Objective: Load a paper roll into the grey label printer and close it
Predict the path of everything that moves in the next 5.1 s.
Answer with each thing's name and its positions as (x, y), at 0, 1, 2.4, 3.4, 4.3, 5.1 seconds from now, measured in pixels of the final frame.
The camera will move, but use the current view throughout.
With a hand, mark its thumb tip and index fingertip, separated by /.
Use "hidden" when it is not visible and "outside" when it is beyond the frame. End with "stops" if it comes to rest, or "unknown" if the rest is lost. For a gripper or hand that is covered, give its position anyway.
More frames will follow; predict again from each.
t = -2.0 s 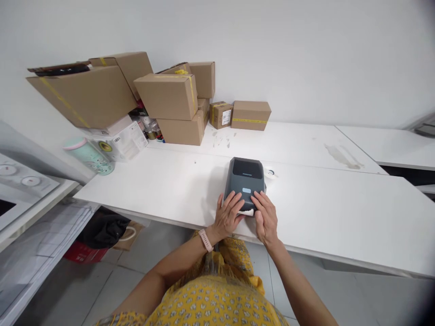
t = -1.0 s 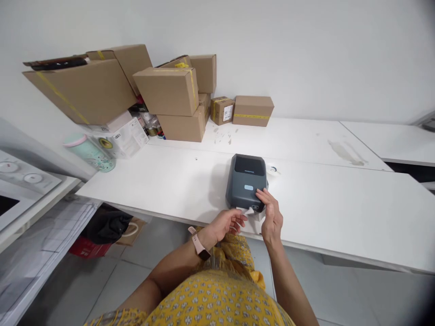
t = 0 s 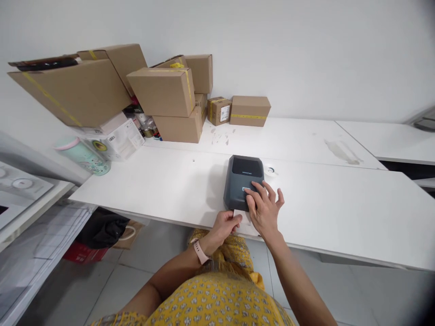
grey label printer: (244, 182) (246, 176) (246, 166) stops
small white paper roll: hidden (244, 189) (246, 189) (290, 193) stops
large white paper roll: (271, 174) (271, 174) (271, 174) (271, 174) hidden (239, 178)
left hand: (245, 215)/(238, 226) (225, 190)/(227, 192) (228, 182)/(232, 162) (228, 181)/(233, 165) (227, 180)/(229, 164) (228, 180)/(229, 165)
right hand: (249, 198)/(245, 191) (273, 126)/(273, 113) (241, 185)/(238, 183) (297, 181)/(304, 167) unknown

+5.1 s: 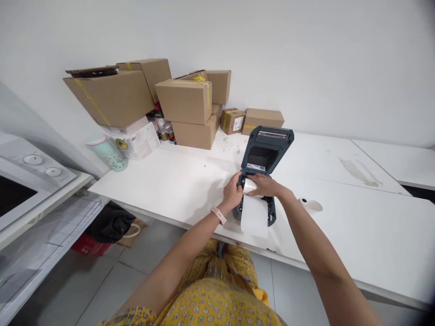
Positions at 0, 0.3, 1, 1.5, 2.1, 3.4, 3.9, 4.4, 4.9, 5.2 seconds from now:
grey label printer: (258, 175) (258, 175) (258, 175) (258, 175) (258, 175) (258, 175) (258, 175) (259, 190) stops
left hand: (239, 187)/(242, 173) (239, 187)/(244, 175) (240, 187)/(245, 176) (239, 187)/(245, 175) (239, 187)/(245, 175) (251, 206)/(257, 201) (254, 235)/(258, 216) (242, 225)/(251, 224) (242, 223)/(249, 216) (244, 218)/(250, 205)
right hand: (249, 192)/(246, 177) (253, 205)/(245, 196) (244, 221)/(245, 202) (244, 220)/(243, 204) (240, 219)/(243, 205) (246, 228)/(247, 213) (287, 124)/(281, 124) (275, 208)/(269, 192) (272, 221)/(265, 205) (273, 222)/(266, 206)

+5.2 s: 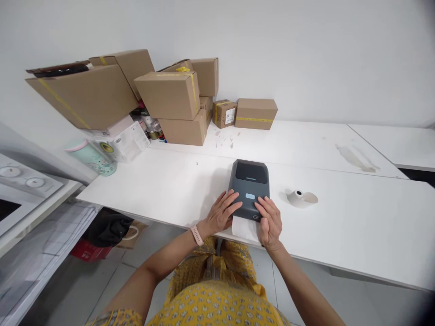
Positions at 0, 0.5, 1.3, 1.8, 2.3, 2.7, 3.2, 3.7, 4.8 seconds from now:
grey label printer: (249, 187) (248, 189) (248, 189) (248, 189) (249, 190) (250, 190) (249, 174) hidden (250, 172)
large white paper roll: (247, 185) (247, 185) (247, 185) (247, 185) (247, 185) (247, 185) (247, 185) (247, 185) (290, 175)
left hand: (236, 218)/(241, 203) (230, 221)/(235, 207) (244, 228)/(242, 233) (226, 203)/(223, 192) (231, 204)/(227, 190) (228, 200)/(229, 187) (229, 182)/(230, 174) (231, 188)/(229, 180) (232, 188)/(232, 188)
right hand: (265, 220)/(257, 204) (270, 218)/(257, 204) (263, 210)/(252, 199) (251, 203)/(247, 200) (274, 214)/(275, 197) (276, 212)/(274, 195) (285, 138)/(282, 128) unknown

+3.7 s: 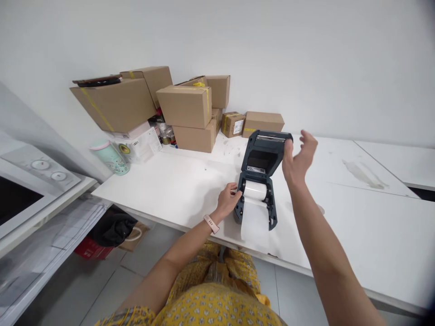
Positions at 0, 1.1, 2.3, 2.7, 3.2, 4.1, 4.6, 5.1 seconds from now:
small white paper roll: hidden hidden (305, 208) (303, 201) (255, 198) (258, 197) (261, 200) (261, 202)
large white paper roll: (256, 190) (298, 183) (283, 189) stops
left hand: (240, 193)/(238, 185) (241, 193)/(240, 193) (241, 193)/(240, 192) (241, 194)/(241, 192) (241, 193)/(241, 190) (240, 190)/(247, 191) (242, 196)/(253, 203) (248, 208)/(256, 207)

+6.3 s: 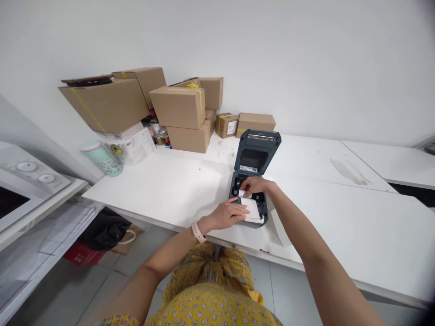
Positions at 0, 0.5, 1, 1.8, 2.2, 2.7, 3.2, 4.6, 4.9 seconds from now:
grey label printer: (251, 176) (251, 176) (251, 176) (251, 176) (251, 176) (251, 176) (251, 176) (249, 194) (249, 192)
left hand: (245, 217)/(246, 223) (249, 219)/(250, 222) (245, 219)/(246, 222) (251, 234)/(254, 211) (251, 227)/(257, 213) (250, 225)/(256, 213) (246, 222)/(253, 219) (231, 204)/(233, 192) (239, 201)/(234, 185)
right hand: (245, 197)/(242, 194) (245, 198)/(241, 193) (246, 196)/(240, 191) (246, 196)/(241, 192) (244, 195)/(242, 192) (245, 194)/(242, 192) (249, 174)/(247, 175) (266, 218)/(258, 204) (265, 218)/(257, 205)

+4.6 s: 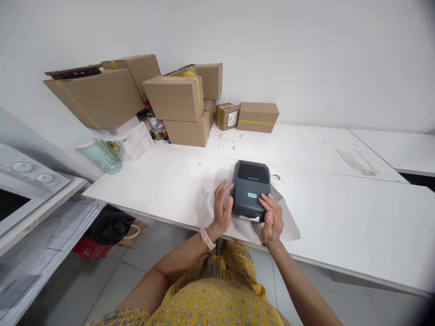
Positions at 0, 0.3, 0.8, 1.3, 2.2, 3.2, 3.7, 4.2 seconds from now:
grey label printer: (251, 189) (251, 187) (251, 190) (251, 190) (252, 188) (252, 172) stops
small white paper roll: hidden hidden hidden hidden hidden (250, 192) (251, 191) (312, 204)
left hand: (232, 201)/(234, 188) (241, 197)/(235, 181) (231, 209)/(229, 212) (250, 222)/(246, 230) (231, 192)/(232, 182) (239, 185)/(236, 172) (233, 185)/(232, 171) (233, 184)/(234, 173)
right hand: (269, 214)/(261, 200) (269, 214)/(260, 200) (274, 213)/(260, 202) (273, 212)/(259, 202) (275, 203)/(269, 186) (250, 183)/(246, 183) (246, 189)/(242, 187) (312, 205)/(314, 199)

